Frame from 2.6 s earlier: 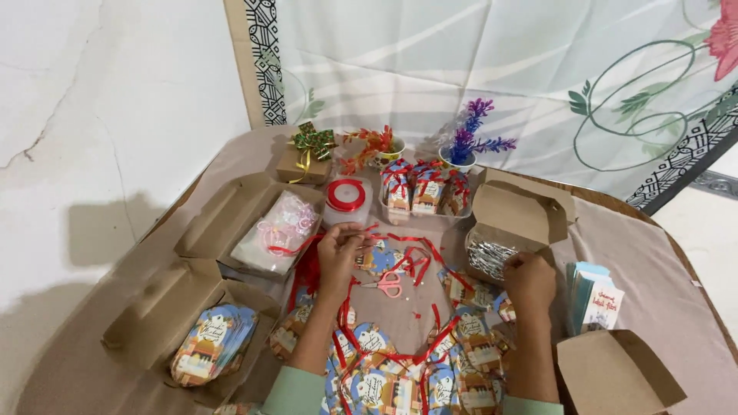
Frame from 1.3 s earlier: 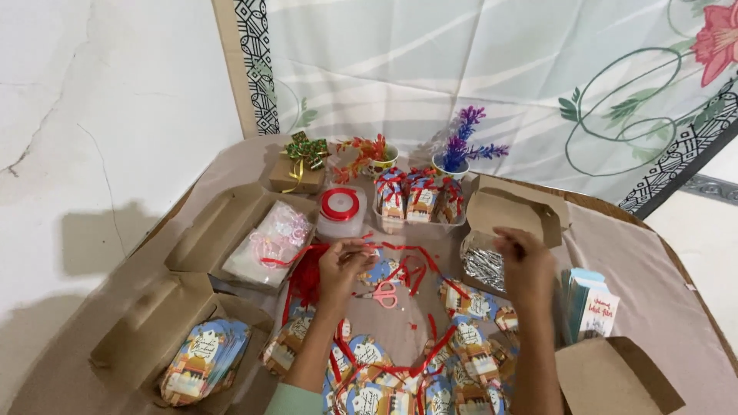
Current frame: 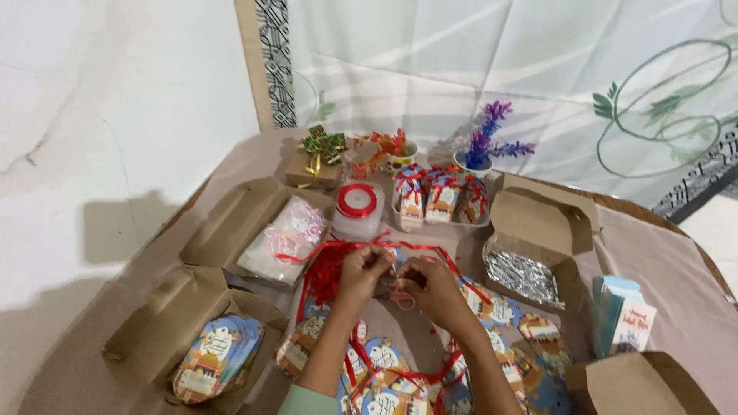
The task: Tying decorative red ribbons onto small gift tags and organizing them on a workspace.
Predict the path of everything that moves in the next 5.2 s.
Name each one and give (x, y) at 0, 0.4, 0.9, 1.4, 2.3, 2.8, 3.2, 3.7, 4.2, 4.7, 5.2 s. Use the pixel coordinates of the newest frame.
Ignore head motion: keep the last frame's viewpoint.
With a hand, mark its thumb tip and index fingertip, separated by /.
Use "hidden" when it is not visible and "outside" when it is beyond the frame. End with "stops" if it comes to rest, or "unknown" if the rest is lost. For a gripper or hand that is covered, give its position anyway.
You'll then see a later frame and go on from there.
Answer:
small red ribbon piece: (385, 254) (384, 249) (385, 254) (390, 247) (412, 264) (390, 245) (391, 252) (404, 258) (404, 258) (412, 263) (411, 263)
silver twist tie: (394, 272) (415, 259) (436, 251) (434, 251) (414, 260) (409, 252) (406, 257) (408, 258) (408, 257) (412, 258) (415, 257)
left hand: (394, 257)/(392, 260) (388, 250)/(386, 245) (389, 257)/(387, 248) (390, 257)/(388, 247) (412, 275)/(411, 266) (392, 255)/(388, 248) (395, 258)/(393, 253) (403, 265)/(401, 260) (401, 261)/(401, 258) (406, 267)/(407, 263) (407, 266)/(409, 263)
right hand: (403, 284)/(397, 279) (424, 268)/(419, 263) (434, 275)/(426, 270) (419, 270)/(415, 268) (407, 276)/(404, 275) (421, 264)/(415, 258) (410, 268)/(410, 257) (408, 266)/(411, 260) (402, 268)/(405, 263) (413, 268)/(409, 259) (422, 264)/(426, 252)

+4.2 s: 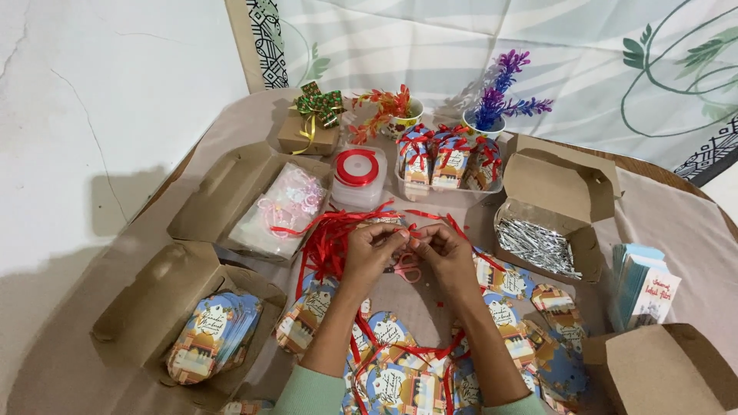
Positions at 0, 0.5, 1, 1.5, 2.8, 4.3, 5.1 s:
left hand: (408, 235)/(408, 232) (414, 241)/(415, 238) (415, 240)/(417, 237) (415, 246)/(420, 242) (407, 248)/(410, 243) (414, 242)/(412, 234) (411, 237)/(409, 232)
right hand: (409, 243)/(412, 237) (421, 243)/(417, 232) (430, 238)/(435, 225) (422, 240)/(418, 231) (412, 242)/(413, 235) (409, 245)/(408, 241) (403, 252)/(405, 240)

